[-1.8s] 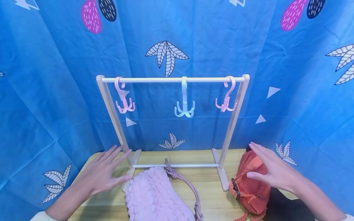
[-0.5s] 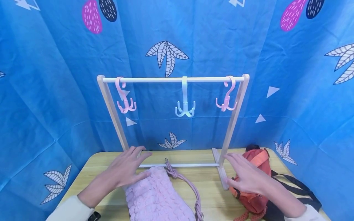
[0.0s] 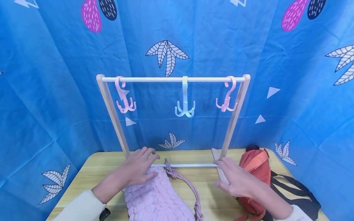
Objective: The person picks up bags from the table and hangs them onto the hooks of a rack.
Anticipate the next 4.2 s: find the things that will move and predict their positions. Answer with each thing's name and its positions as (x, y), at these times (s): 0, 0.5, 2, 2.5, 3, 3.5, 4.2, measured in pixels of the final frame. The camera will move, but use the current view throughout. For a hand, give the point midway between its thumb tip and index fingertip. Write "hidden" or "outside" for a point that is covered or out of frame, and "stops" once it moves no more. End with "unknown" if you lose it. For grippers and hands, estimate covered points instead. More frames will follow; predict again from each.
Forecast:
pink quilted handbag: (157, 200) (157, 200) (163, 204) stops
left hand: (156, 165) (163, 170) (176, 178) stops
right hand: (212, 173) (207, 179) (193, 195) (192, 205) stops

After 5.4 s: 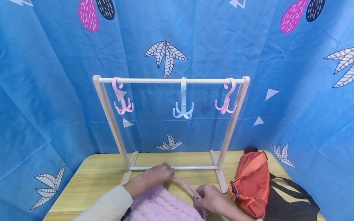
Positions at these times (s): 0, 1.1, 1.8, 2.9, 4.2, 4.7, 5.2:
pink quilted handbag: (161, 207) (163, 203) (159, 199) (152, 173) (132, 157) (124, 149) (122, 143)
left hand: (168, 176) (158, 169) (151, 164) (135, 146) (110, 125) (101, 114) (97, 108)
right hand: (193, 202) (189, 183) (184, 170) (170, 141) (154, 119) (148, 111) (145, 104)

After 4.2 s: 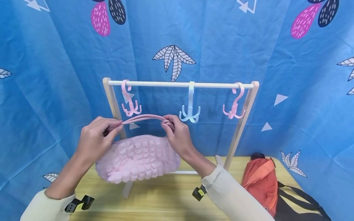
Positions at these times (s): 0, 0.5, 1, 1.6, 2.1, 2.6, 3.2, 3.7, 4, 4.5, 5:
pink quilted handbag: (138, 158) (131, 150) (129, 144) (130, 143) (131, 148) (132, 154) (133, 158) (135, 158) (135, 159) (136, 159) (139, 158)
left hand: (118, 126) (110, 115) (106, 109) (108, 110) (110, 114) (110, 119) (110, 124) (110, 128) (109, 129) (107, 132) (106, 136)
right hand: (160, 121) (155, 113) (152, 107) (151, 103) (151, 109) (150, 119) (149, 129) (152, 132) (152, 134) (157, 140) (163, 145)

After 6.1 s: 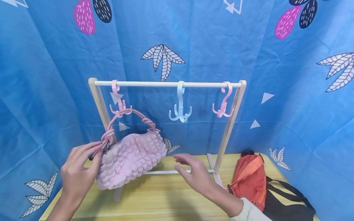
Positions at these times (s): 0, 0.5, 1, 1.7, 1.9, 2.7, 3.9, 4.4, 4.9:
left hand: (97, 148) (105, 156) (125, 163) (149, 170) (154, 170) (175, 174) (196, 180) (206, 180) (224, 179)
right hand: (172, 162) (186, 166) (200, 171) (216, 179) (219, 181) (229, 190) (227, 196) (232, 196) (236, 190)

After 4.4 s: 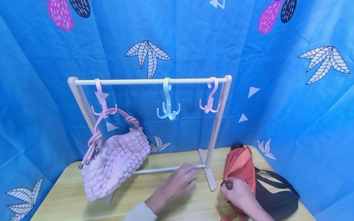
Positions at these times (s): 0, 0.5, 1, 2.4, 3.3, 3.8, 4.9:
orange-red shoulder bag: (240, 177) (240, 177) (240, 177) (244, 188) (244, 196) (232, 192) (210, 195)
left hand: (197, 175) (214, 173) (228, 172) (243, 159) (238, 162) (223, 161) (194, 161)
right hand: (223, 189) (226, 183) (229, 180) (261, 170) (268, 162) (248, 160) (227, 158)

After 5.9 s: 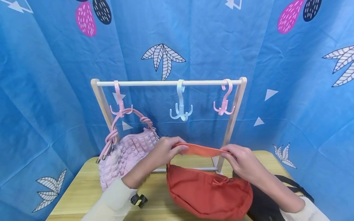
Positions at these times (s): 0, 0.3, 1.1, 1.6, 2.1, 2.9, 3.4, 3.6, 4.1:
orange-red shoulder bag: (209, 192) (206, 189) (198, 176) (194, 168) (190, 160) (187, 154) (188, 156) (188, 158) (188, 165)
left hand: (186, 149) (182, 144) (173, 128) (170, 117) (167, 107) (165, 100) (165, 102) (165, 104) (165, 112)
right hand: (218, 155) (215, 150) (212, 135) (209, 126) (207, 117) (204, 111) (203, 114) (201, 114) (197, 122)

